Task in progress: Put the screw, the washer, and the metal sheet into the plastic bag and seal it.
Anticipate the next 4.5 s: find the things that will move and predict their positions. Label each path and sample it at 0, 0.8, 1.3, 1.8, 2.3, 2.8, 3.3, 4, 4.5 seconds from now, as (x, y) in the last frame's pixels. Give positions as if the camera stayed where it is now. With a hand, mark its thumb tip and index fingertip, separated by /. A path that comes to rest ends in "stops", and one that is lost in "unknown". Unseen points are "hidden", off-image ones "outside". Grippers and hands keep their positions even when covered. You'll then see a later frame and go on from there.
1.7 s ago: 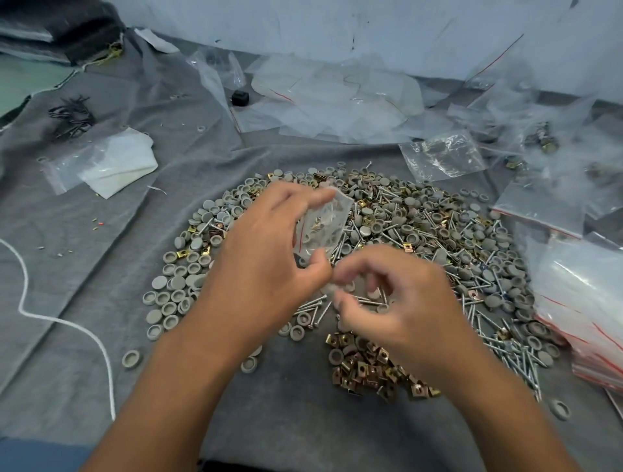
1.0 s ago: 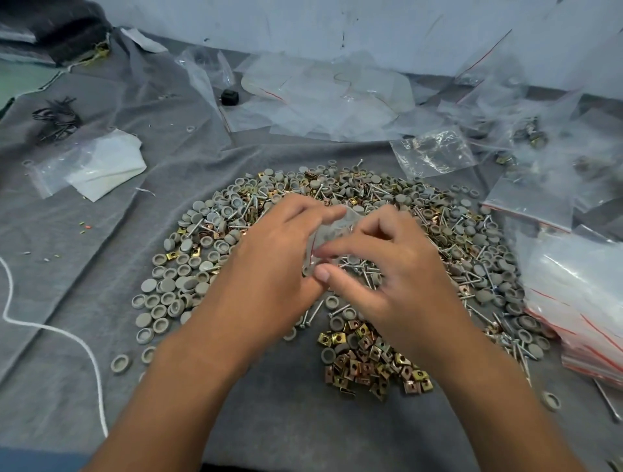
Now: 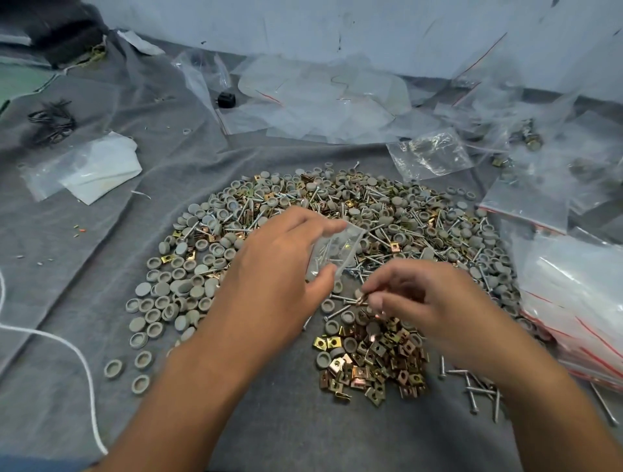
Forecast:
brass metal sheet clip: (364, 298) (353, 248) (357, 237) (362, 224) hidden hidden hidden hidden hidden
left hand: (338, 268)/(350, 216) (354, 275)/(358, 221) (356, 274)/(362, 218) (353, 273)/(355, 216) (345, 269)/(352, 212) stops
right hand: (365, 300)/(360, 297) (350, 251)/(359, 213) (358, 235)/(378, 208) (367, 226)/(372, 206) (349, 344)/(342, 309) (353, 316)/(348, 309) (340, 331)/(331, 319) (352, 248)/(353, 226) (412, 245)/(417, 240)

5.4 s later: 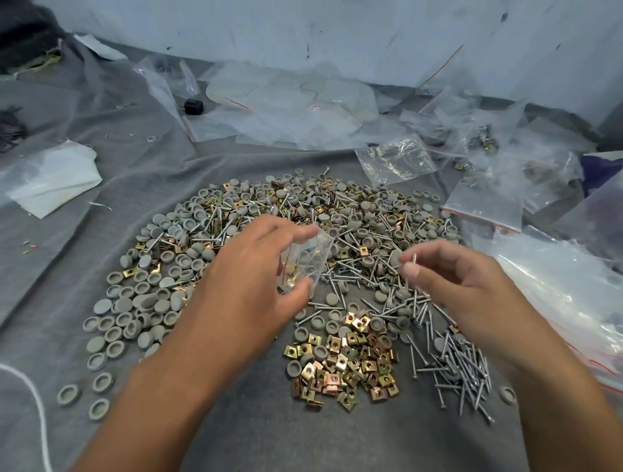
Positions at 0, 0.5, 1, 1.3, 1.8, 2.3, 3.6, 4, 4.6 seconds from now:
silver screw: (413, 261) (311, 252) hidden hidden hidden hidden hidden hidden hidden
silver screw: hidden hidden hidden hidden (421, 281) (313, 252) hidden hidden hidden
silver screw: hidden hidden hidden hidden hidden hidden (419, 312) (337, 249) hidden
left hand: (316, 283)/(325, 223) (317, 285)/(327, 228) (316, 283)/(325, 221) (318, 285)/(327, 221) (320, 282)/(328, 220) (323, 284)/(331, 227) (319, 284)/(326, 220) (325, 286)/(332, 224) (326, 270)/(326, 221)
right hand: (405, 264)/(398, 259) (306, 259)/(317, 250) (379, 268)/(390, 275) (407, 321)/(429, 317) (406, 286)/(412, 293) (317, 255)/(315, 245) (418, 307)/(429, 316) (320, 258)/(324, 250) (346, 246)/(339, 221)

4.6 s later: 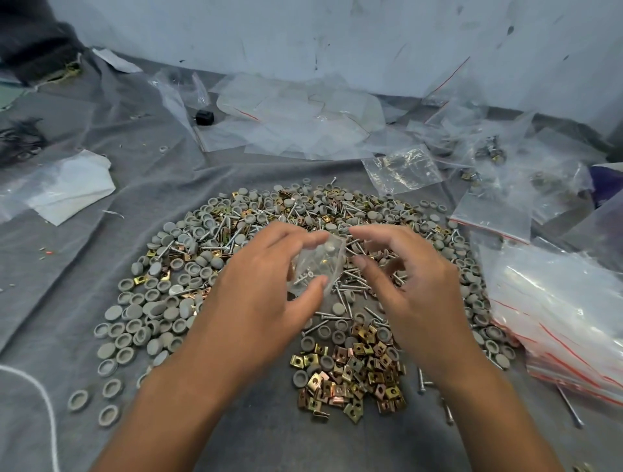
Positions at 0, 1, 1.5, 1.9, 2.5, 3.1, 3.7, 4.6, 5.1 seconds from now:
small clear zip bag: (317, 265) (325, 272) (331, 285) (341, 285) (351, 278) (343, 294) (343, 272) (355, 284) (352, 287)
left hand: (335, 280)/(335, 232) (348, 251)/(326, 206) (357, 254)/(321, 225) (351, 252)/(312, 211) (342, 248)/(308, 212) (356, 254)/(329, 218) (329, 246)/(288, 213) (354, 259)/(319, 219) (351, 258)/(324, 231)
right hand: (354, 257)/(348, 232) (358, 248)/(348, 243) (356, 257)/(342, 259) (365, 254)/(363, 244) (379, 250)/(403, 228) (353, 265)/(389, 218) (390, 251)/(417, 222) (375, 253)/(396, 218) (362, 262)/(391, 219)

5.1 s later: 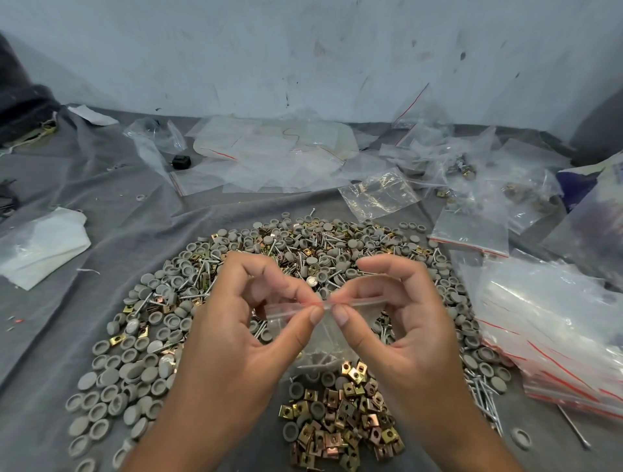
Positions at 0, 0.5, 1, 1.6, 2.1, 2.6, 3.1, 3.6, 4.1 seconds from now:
small clear zip bag: (325, 338) (322, 343) (322, 333) (477, 161) hidden hidden hidden hidden hidden
small clear zip bag: hidden hidden hidden hidden hidden (312, 258) (302, 271) (310, 276) (309, 274)
left hand: (321, 307)/(291, 283) (324, 310)/(281, 292) (310, 306)/(264, 298) (269, 270)/(261, 247) (280, 276)/(275, 251) (326, 292)/(327, 290) (305, 289)/(307, 303) (290, 288)/(284, 281) (310, 291)/(310, 297)
right hand: (335, 308)/(357, 263) (332, 313)/(350, 282) (337, 306)/(364, 258) (484, 156)/(497, 134) (556, 305)/(552, 304) (326, 284)/(321, 283) (316, 294)/(309, 305) (341, 281)/(328, 296) (295, 320)/(298, 294)

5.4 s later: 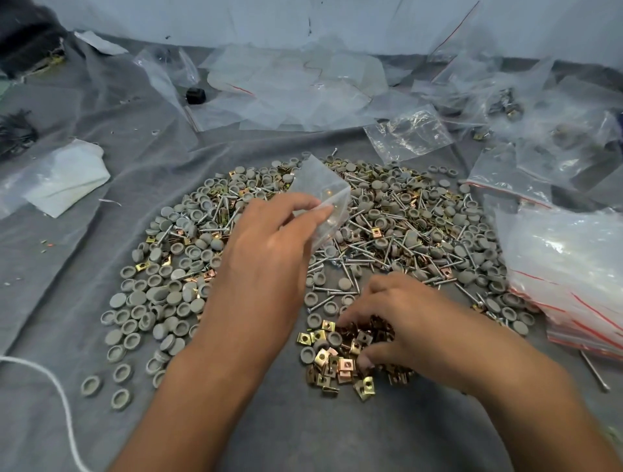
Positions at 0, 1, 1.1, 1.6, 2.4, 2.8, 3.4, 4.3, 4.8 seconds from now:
small clear zip bag: (320, 195) (324, 212) (324, 214) (318, 218) (319, 218) (321, 212) (323, 219) (325, 220) (319, 216)
brass metal sheet clip: hidden hidden hidden hidden (369, 282) (335, 243) hidden hidden hidden
brass metal sheet clip: hidden hidden hidden hidden hidden hidden hidden (360, 238) (338, 234)
left hand: (309, 239)/(320, 207) (349, 271)/(345, 222) (350, 268)/(346, 219) (341, 262)/(336, 208) (344, 265)/(338, 208) (349, 266)/(347, 209) (346, 263)/(339, 209) (349, 266)/(346, 209) (345, 261)/(342, 205)
right hand: (345, 361)/(325, 309) (348, 253)/(342, 227) (342, 256)/(350, 230) (353, 276)/(349, 259) (365, 275)/(362, 281) (342, 245)/(337, 232) (356, 323)/(362, 292) (366, 235)/(356, 220) (341, 238)/(345, 219)

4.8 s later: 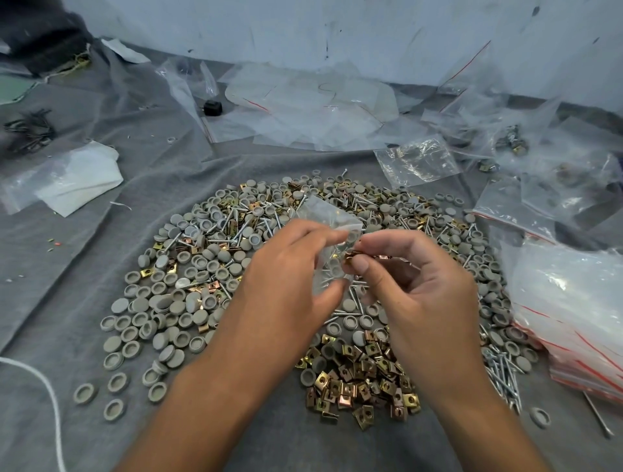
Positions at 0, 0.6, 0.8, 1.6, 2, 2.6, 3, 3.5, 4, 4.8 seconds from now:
small clear zip bag: (331, 236) (333, 228) (335, 229) (328, 235) (332, 243) (325, 246) (334, 252) (334, 256) stops
silver screw: hidden hidden hidden hidden hidden (366, 265) (343, 258) (343, 267) hidden hidden
left hand: (355, 283)/(354, 227) (359, 279)/(358, 241) (355, 270)/(355, 252) (323, 255)/(340, 217) (345, 262)/(351, 215) (339, 267)/(341, 221) (350, 284)/(351, 230) (349, 282)/(351, 233) (349, 285)/(345, 228) (345, 281)/(344, 225)
right hand: (353, 260)/(359, 242) (345, 267)/(354, 252) (356, 264)/(365, 248) (372, 311)/(373, 298) (379, 282)/(375, 261) (373, 264)/(370, 262) (358, 260)/(350, 246) (346, 269)/(354, 246) (375, 292)/(379, 266) (379, 278)/(371, 273)

